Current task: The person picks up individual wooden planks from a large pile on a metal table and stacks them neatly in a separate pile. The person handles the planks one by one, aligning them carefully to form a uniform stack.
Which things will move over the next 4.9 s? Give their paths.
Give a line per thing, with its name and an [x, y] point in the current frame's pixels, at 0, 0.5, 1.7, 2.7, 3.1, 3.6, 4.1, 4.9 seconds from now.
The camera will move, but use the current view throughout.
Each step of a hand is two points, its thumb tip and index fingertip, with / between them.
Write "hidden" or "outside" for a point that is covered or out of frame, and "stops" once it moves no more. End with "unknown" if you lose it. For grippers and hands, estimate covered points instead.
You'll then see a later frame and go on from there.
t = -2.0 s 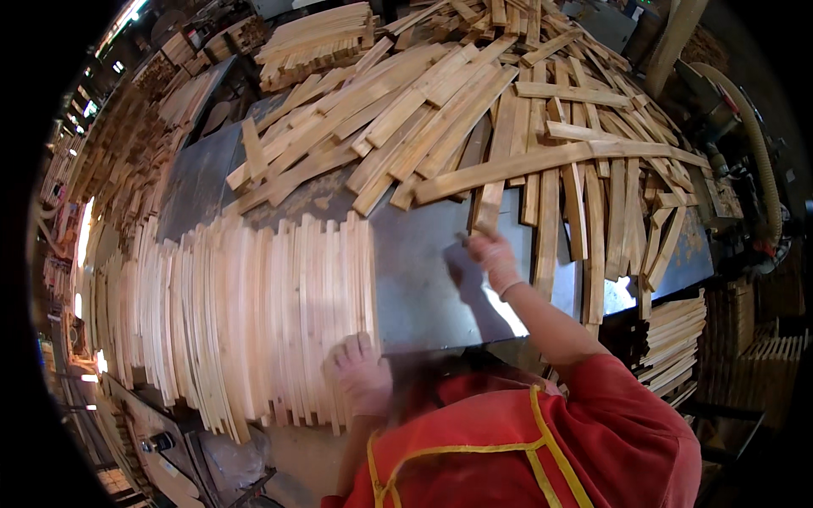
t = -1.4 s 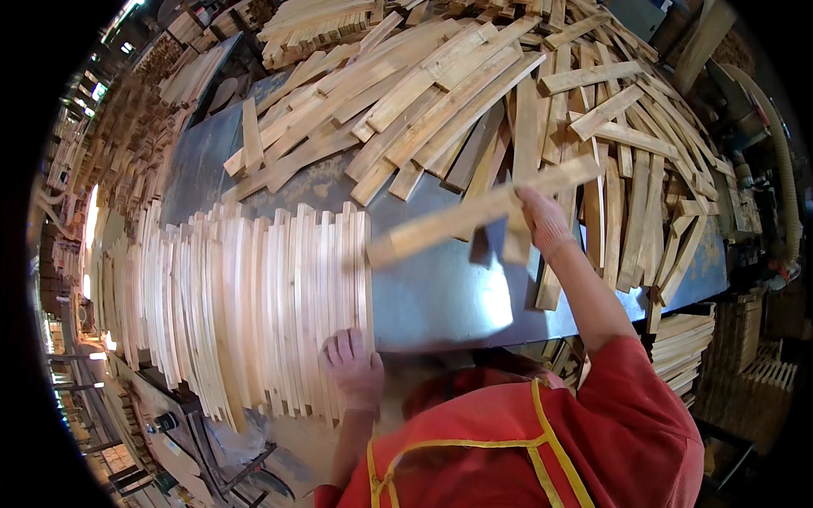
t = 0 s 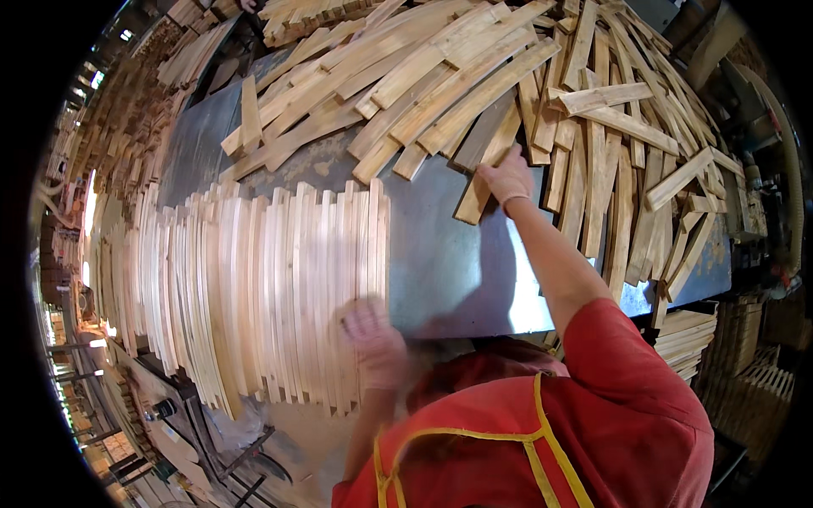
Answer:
wooden plank: [489, 165] [519, 151] [465, 263] [394, 292] hidden hidden hidden hidden
wooden plank: hidden hidden [600, 152] [480, 277] [407, 298] hidden hidden hidden
bundle of wooden planks: hidden hidden hidden hidden [375, 318] [400, 291] [394, 221] [397, 291]
left hand: [389, 324]/[369, 296] [389, 324]/[369, 298] [405, 329]/[379, 299] [398, 366]/[369, 345] [342, 399]/[349, 394] [372, 318]/[366, 320] [385, 261]/[331, 243] [353, 319]/[352, 306]
right hand: [484, 166]/[513, 149] [496, 203]/[520, 177] [468, 379]/[468, 333] [474, 306]/[488, 258] [427, 308]/[432, 267] [436, 265]/[445, 234] [437, 235]/[431, 183] [451, 304]/[441, 277]

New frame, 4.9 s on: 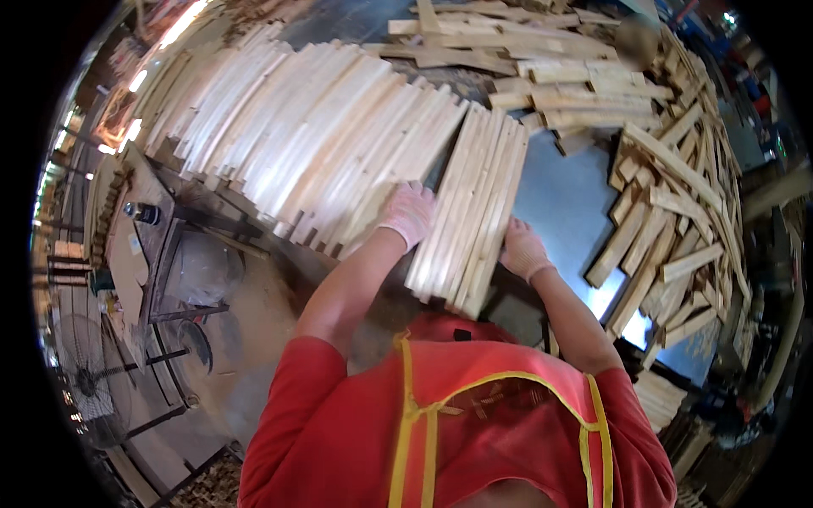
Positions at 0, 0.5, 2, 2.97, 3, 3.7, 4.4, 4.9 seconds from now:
wooden plank: hidden [612, 143] [581, 140] [482, 173] [483, 183] [415, 177] [415, 177] hidden
wooden plank: hidden hidden hidden [547, 193] [542, 196] [534, 208] [472, 191] [445, 175]
wooden plank: hidden hidden hidden hidden hidden hidden [639, 169] [467, 198]
left hand: [420, 211]/[423, 202] [456, 211]/[424, 199] [477, 239]/[482, 204] [488, 242]/[470, 205] [493, 244]/[474, 209] [317, 180]/[303, 149] [456, 235]/[448, 194] [433, 222]/[424, 203]
right hand: [505, 245]/[508, 221] [487, 215]/[490, 211] [545, 173]/[548, 165] [525, 235]/[540, 218] [516, 229]/[525, 216] [537, 228]/[557, 223] [615, 222]/[639, 214] [459, 216]/[463, 211]

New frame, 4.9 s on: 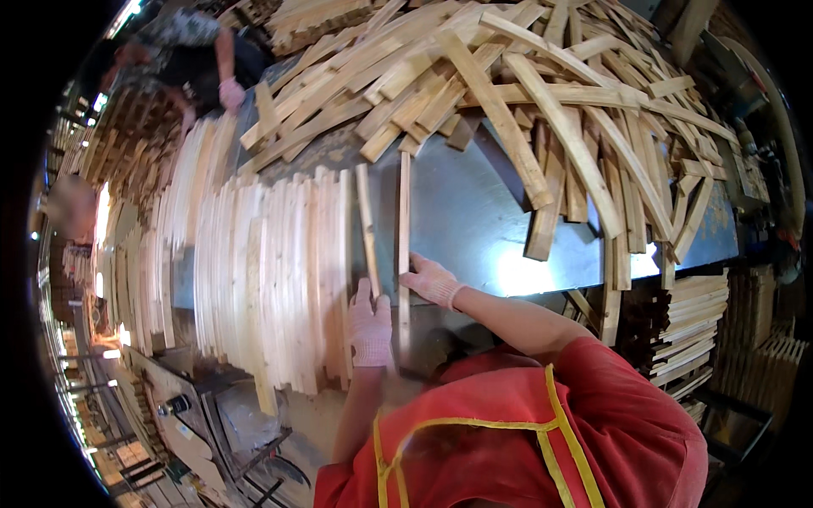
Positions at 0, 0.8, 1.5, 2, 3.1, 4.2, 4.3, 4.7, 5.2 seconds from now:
wooden plank: [370, 248] [354, 259] hidden hidden hidden hidden hidden hidden hidden
wooden plank: [404, 251] [364, 256] hidden hidden hidden hidden hidden hidden hidden
wooden plank: [498, 121] [410, 219] [390, 255] hidden hidden hidden hidden hidden hidden
curved wooden plank: [568, 140] [568, 140] [430, 232] [348, 242] hidden hidden hidden hidden hidden
wooden plank: hidden hidden hidden hidden [386, 98] [386, 98] [386, 98] [389, 98] [320, 190]
left hand: [383, 299]/[368, 284] [408, 310]/[380, 281] [403, 303]/[376, 275] [408, 294]/[379, 266] [403, 314]/[378, 283] [295, 310]/[285, 285] [283, 304]/[270, 277] [261, 298]/[247, 275] [329, 260]/[302, 233]
right hand: [403, 278]/[408, 264] [452, 273]/[460, 232] [445, 249]/[456, 222] [406, 187]/[404, 158] [383, 276]/[389, 260] [277, 263]/[276, 261] [272, 268]/[272, 267] [349, 145]/[381, 132] [375, 200]/[376, 181]

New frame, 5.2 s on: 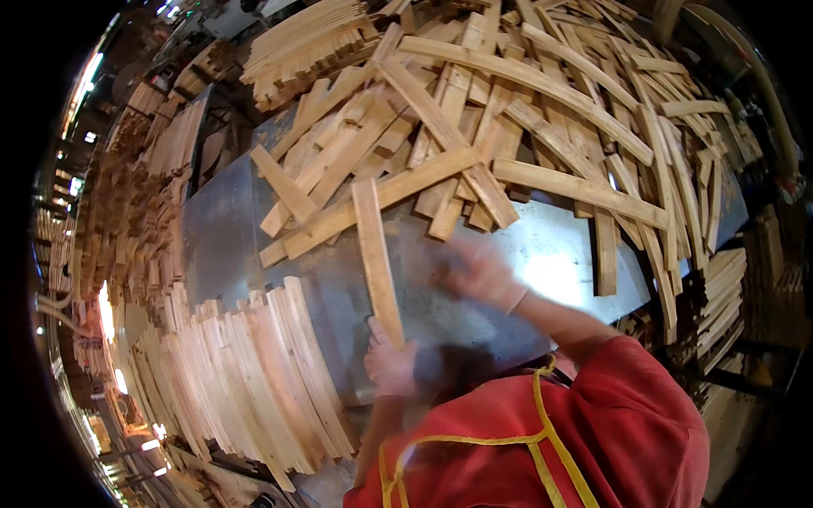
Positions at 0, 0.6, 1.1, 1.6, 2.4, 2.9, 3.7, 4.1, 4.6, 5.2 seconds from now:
wooden plank: [377, 269] [323, 346] [323, 346] hidden hidden hidden hidden hidden hidden hidden
curved wooden plank: [581, 192] [538, 261] [329, 335] [325, 335] hidden hidden hidden hidden hidden hidden
long wooden plank: [381, 199] [381, 199] [381, 199] [339, 225] [360, 340] [360, 340] hidden hidden hidden hidden
wooden plank: [285, 184] [285, 184] [285, 184] [285, 184] [285, 184] [280, 182] [391, 320] [343, 347] hidden hidden
wooden plank: hidden hidden hidden hidden hidden hidden hidden hidden [558, 129] [473, 251]
left hand: [411, 342]/[370, 321] [356, 412]/[328, 399] [360, 386]/[327, 373] [355, 393]/[326, 378] [354, 440]/[362, 445] [301, 472]/[319, 462] [279, 449]/[251, 443] [277, 448]/[253, 438] [371, 417]/[338, 391] [481, 336]/[455, 300]
right hand: [453, 275]/[447, 253] [531, 256]/[532, 252] [346, 364]/[336, 353] [399, 220]/[374, 191] [370, 365]/[368, 352] [298, 200]/[294, 171] [414, 394]/[418, 366] [362, 419]/[369, 388] [559, 216]/[580, 190] [655, 243]/[668, 227]

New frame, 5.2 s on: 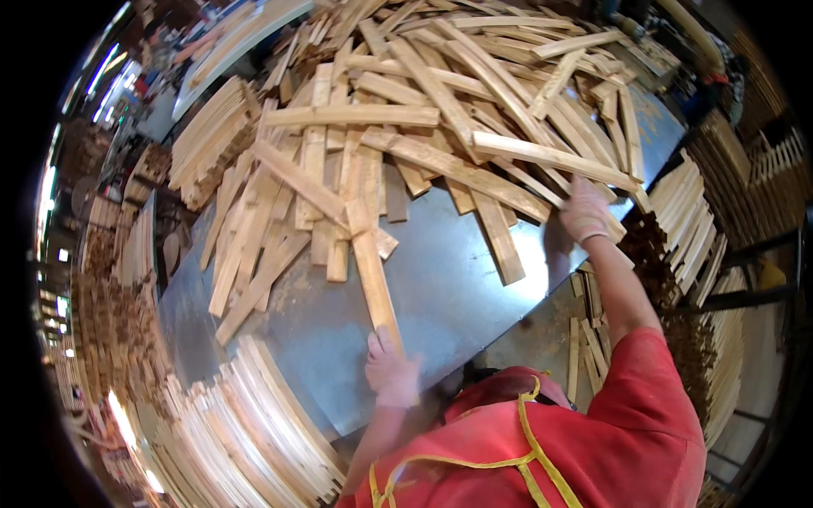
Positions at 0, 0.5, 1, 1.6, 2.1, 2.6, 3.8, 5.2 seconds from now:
wooden plank: [375, 279] [321, 357] [295, 398] hidden hidden hidden hidden hidden
wooden plank: [565, 188] [514, 284] [445, 314] [321, 374] [307, 408] hidden hidden hidden
wooden plank: [498, 236] [498, 236] [498, 236] [440, 291] [351, 343] [307, 388] hidden hidden
wooden plank: [320, 197] [320, 197] [320, 197] [320, 197] [320, 197] [320, 197] [316, 217] hidden
left hand: [414, 354]/[376, 327] [368, 416]/[345, 392] [361, 424]/[326, 407] [353, 413]/[332, 401] [372, 377]/[363, 370] [340, 423]/[312, 410] [375, 394]/[344, 375] [430, 378]/[396, 358]
right hand: [567, 203]/[576, 181] [528, 300]/[539, 277] [427, 366]/[429, 349] [456, 282]/[437, 258] [371, 401]/[374, 376] [444, 243]/[457, 204] [365, 283]/[367, 225] [445, 213]/[447, 172]

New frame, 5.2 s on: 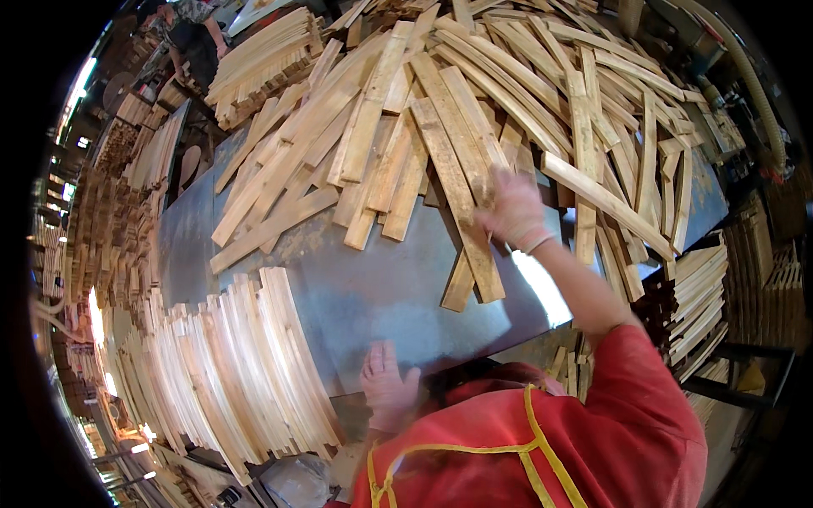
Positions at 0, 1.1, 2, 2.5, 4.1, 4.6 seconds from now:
pale curved wooden plank: [610, 203] [614, 208] [419, 241] hidden hidden hidden
wooden plank: hidden hidden [564, 180] [559, 155] [362, 318] [321, 346]
left hand: [415, 371]/[387, 343] [336, 397]/[304, 381] [454, 328]/[417, 295] [336, 372]/[304, 353] [384, 351]/[353, 332] [350, 379]/[312, 364]
right hand: [480, 213]/[495, 172] [596, 222]/[612, 191] [398, 255]/[402, 245] [561, 231]/[585, 207] [407, 379]/[393, 344] [577, 188]/[603, 163]

